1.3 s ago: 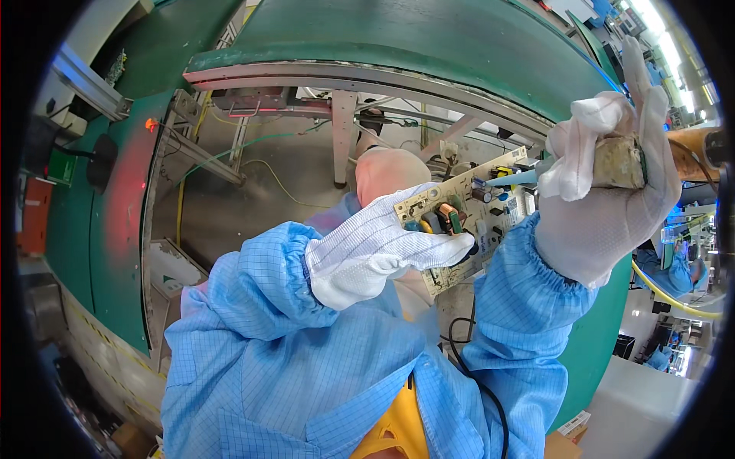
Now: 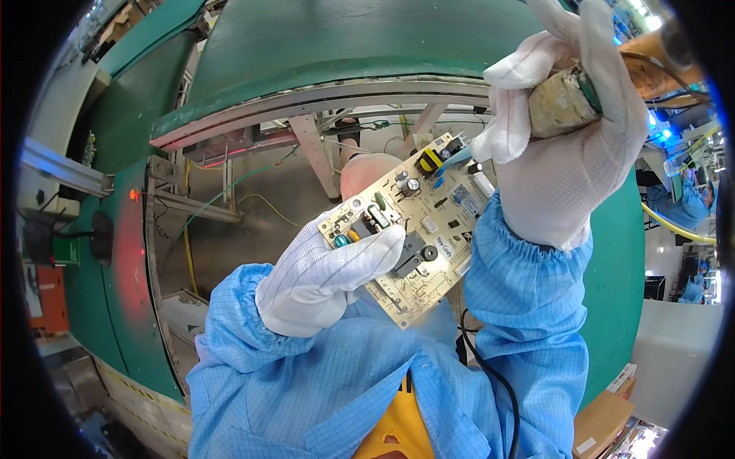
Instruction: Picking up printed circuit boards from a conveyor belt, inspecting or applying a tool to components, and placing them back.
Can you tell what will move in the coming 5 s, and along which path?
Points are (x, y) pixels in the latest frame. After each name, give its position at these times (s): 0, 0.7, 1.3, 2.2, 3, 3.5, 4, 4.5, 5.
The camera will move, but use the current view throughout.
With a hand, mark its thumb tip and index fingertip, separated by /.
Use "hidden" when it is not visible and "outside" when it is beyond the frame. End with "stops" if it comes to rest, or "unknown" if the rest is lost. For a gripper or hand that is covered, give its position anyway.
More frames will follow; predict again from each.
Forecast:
beige printed circuit board: (411, 227) (399, 225) (402, 228) (384, 215) (248, 127) (121, 116) (98, 141) stops
beige printed circuit board: hidden hidden hidden hidden (569, 55) (569, 55) (575, 61) (572, 58) (483, 45)
glue dispenser with blue nozzle: (565, 103) (569, 107) (570, 112) (565, 126) (610, 138) (621, 153) stops
left hand: (388, 239)/(408, 215) (378, 264)/(388, 220) (376, 256)/(386, 209) (343, 215)/(362, 190) (260, 130)/(287, 102) (125, 127)/(106, 119) (136, 106)/(121, 95) (188, 56)/(176, 33) (411, 50)/(384, 11)
right hand: (636, 72)/outside (578, 89)/(595, 16) (549, 45)/outside (568, 89)/(560, 1) (648, 121)/(595, 50) (555, 73)/(532, 70) (577, 79)/(585, 78) (581, 71)/(583, 75) (540, 52)/(526, 25)

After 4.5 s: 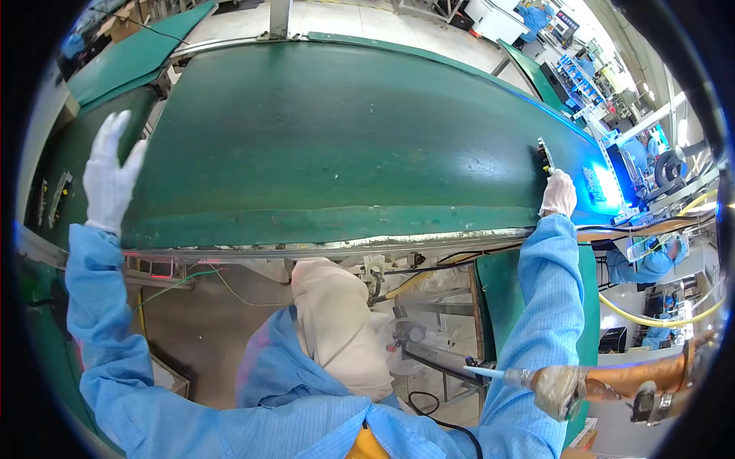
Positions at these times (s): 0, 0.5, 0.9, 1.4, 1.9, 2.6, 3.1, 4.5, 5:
beige printed circuit board: (546, 158) (452, 192) (380, 336) (177, 375) (74, 359) (77, 365) (79, 165) (305, 320) (299, 380)
left hand: (134, 143)/(123, 111) (364, 221)/(341, 147) (354, 356)/(377, 320) (189, 380)/(199, 335) (74, 353)/(75, 325) (71, 348)/(75, 319) (92, 168)/(95, 165) (317, 340)/(325, 300) (295, 388)/(309, 374)
right hand: (553, 174)/(554, 178) (517, 204)/(510, 173) (450, 290)/(438, 238) (492, 243)/(478, 249) (463, 251)/(474, 257) (453, 261)/(469, 264) (452, 265)/(463, 253) (416, 288)/(425, 265) (358, 360)/(364, 365)

